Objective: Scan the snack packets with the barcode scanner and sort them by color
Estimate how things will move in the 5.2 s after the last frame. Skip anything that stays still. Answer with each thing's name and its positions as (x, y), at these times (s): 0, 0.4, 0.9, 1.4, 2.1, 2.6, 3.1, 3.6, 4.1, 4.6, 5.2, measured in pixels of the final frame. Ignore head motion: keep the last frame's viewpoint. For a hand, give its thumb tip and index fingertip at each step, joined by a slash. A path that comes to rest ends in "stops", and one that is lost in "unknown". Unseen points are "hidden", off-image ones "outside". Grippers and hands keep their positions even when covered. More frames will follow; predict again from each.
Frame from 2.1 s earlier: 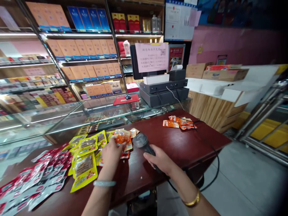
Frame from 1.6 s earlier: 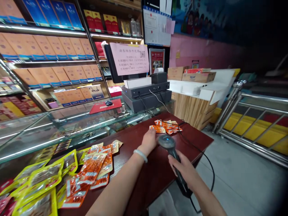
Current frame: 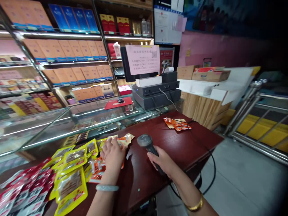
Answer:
gray handheld barcode scanner: (150, 149) (180, 139) (185, 141) (153, 153) (140, 146) (184, 146) (193, 145) (186, 154) (178, 152) (145, 156) (178, 156)
orange snack packet: (136, 151) (132, 156) stops
orange snack packet: (170, 122) (170, 120) (169, 122) (136, 140) (120, 153) (120, 153) (120, 153) (120, 153) (120, 153) hidden hidden
orange snack packet: hidden hidden hidden (169, 123) (169, 123) (169, 123) (171, 121) (161, 130) (160, 133) stops
orange snack packet: hidden hidden hidden (178, 125) (178, 125) (178, 125) (180, 124) (167, 141) (161, 144) (158, 149) (161, 144)
left hand: (126, 145)/(118, 138) (166, 122)/(163, 125) (165, 123)/(163, 123) (130, 142)/(130, 143) (114, 136)/(107, 136) (167, 127)/(165, 125) (183, 132)/(183, 127) (169, 145)/(167, 142) (157, 140)/(155, 139) (123, 146)/(120, 146) (163, 147)/(155, 143)
right hand: (148, 152)/(149, 154) (176, 139)/(177, 143) (181, 141)/(182, 145) (150, 155)/(151, 156) (132, 152)/(134, 150) (179, 144)/(180, 149) (189, 144)/(191, 150) (182, 152)/(183, 157) (173, 152)/(174, 155) (140, 164)/(143, 162) (173, 158)/(174, 160)

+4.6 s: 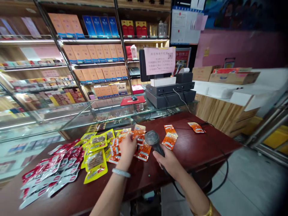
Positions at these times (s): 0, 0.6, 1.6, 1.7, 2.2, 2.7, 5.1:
gray handheld barcode scanner: (156, 146) (187, 152) (158, 146) (165, 144) (194, 148) (190, 148) hidden
orange snack packet: (196, 127) (196, 127) (196, 127) (196, 127) (196, 127) (196, 127) (168, 145)
left hand: (136, 137)/(133, 137) (172, 143)/(165, 139) (130, 136)/(122, 132) (137, 134)/(130, 128) (173, 131)/(174, 124) (164, 138)/(161, 132) (168, 150)/(160, 144)
right hand: (152, 152)/(154, 152) (183, 151)/(183, 155) (156, 150)/(156, 148) (162, 148)/(162, 146) (190, 148)/(189, 147) (187, 149)/(186, 149) unknown

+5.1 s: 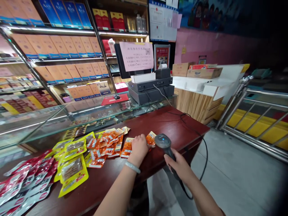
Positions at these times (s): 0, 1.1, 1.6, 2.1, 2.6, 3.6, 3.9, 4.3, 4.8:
gray handheld barcode scanner: hidden (136, 149) (149, 151) (154, 142) (150, 139) (143, 142) (142, 144) (145, 144) (146, 144)
orange snack packet: (127, 148) (127, 148) (132, 146) (141, 132) (138, 131) (140, 127) stops
left hand: (151, 144)/(144, 140) (101, 149)/(93, 142) (134, 152)/(126, 148) (137, 136)/(136, 135) (136, 137)/(135, 135) (122, 138)/(122, 133) (124, 141)/(122, 137) (129, 137)/(126, 134) (131, 138)/(129, 135)

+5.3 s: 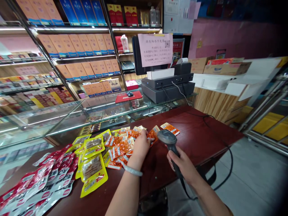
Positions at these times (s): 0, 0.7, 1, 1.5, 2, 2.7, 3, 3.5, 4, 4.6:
orange snack packet: (153, 134) (160, 130) (160, 130) (160, 130) (160, 130) (160, 130) (160, 130) hidden hidden hidden
orange snack packet: hidden (138, 132) (138, 130) (153, 132) (162, 129) (181, 135) stops
orange snack packet: hidden hidden hidden (140, 130) (140, 130) (147, 133) (147, 133) (150, 132) (160, 129) (174, 125)
left hand: (151, 139)/(148, 135) (139, 138)/(132, 131) (138, 136)/(133, 133) (148, 135)/(147, 137) (153, 137)/(154, 127) (144, 137)/(141, 134) (144, 137)/(140, 131) (145, 135)/(145, 130) unknown
right hand: (169, 150)/(170, 155) (168, 152)/(170, 156) (167, 152)/(169, 156) (164, 150)/(165, 153) (167, 151)/(168, 155) (167, 152)/(168, 155) (167, 152)/(168, 155) (165, 148)/(165, 151) (173, 147)/(174, 152) (169, 148)/(171, 153)

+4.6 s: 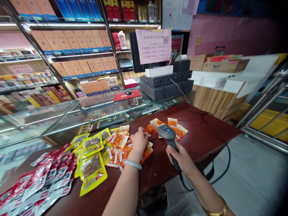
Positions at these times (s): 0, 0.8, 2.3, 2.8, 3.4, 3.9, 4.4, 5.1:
gray handheld barcode scanner: (171, 142) (169, 144) (167, 147) (169, 148) (168, 150) (173, 148) (176, 143) (164, 159)
orange snack packet: (153, 126) (161, 122) stops
orange snack packet: hidden hidden (145, 156) (148, 152) (147, 133) (158, 134) (160, 131) (164, 128)
left hand: (149, 136)/(143, 132) (148, 135)/(145, 128) (151, 135)/(150, 129) (147, 141)/(144, 139) (138, 128)/(136, 130) (161, 148)/(154, 128) (167, 127)/(158, 120) (129, 161)/(128, 151)
right hand: (168, 145)/(169, 150) (166, 147)/(168, 150) (164, 151)/(165, 153) (166, 152)/(167, 153) (165, 154)/(166, 154) (170, 152)/(169, 152) (174, 147)/(172, 148) (161, 166)/(161, 162)

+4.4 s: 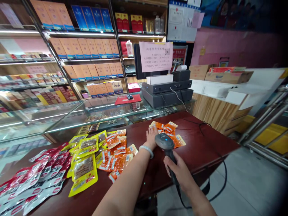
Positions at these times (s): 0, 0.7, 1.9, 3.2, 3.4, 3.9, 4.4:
gray handheld barcode scanner: (169, 152) (155, 167) (168, 158) (170, 171) (167, 171) (161, 171) (161, 180)
orange snack packet: hidden (125, 173) (125, 173) (149, 154) (154, 152) (163, 146) (163, 146)
orange snack packet: hidden hidden hidden (127, 155) (127, 155) (134, 161) (138, 162)
left hand: (164, 135)/(156, 127) (122, 165)/(122, 155) (150, 146)/(148, 134) (145, 159)/(144, 157) (155, 148)/(154, 136) (135, 173)/(136, 159) (134, 168)/(130, 161)
right hand: (166, 156)/(165, 157) (151, 174)/(153, 170) (164, 162)/(164, 163) (168, 180)/(165, 174) unknown

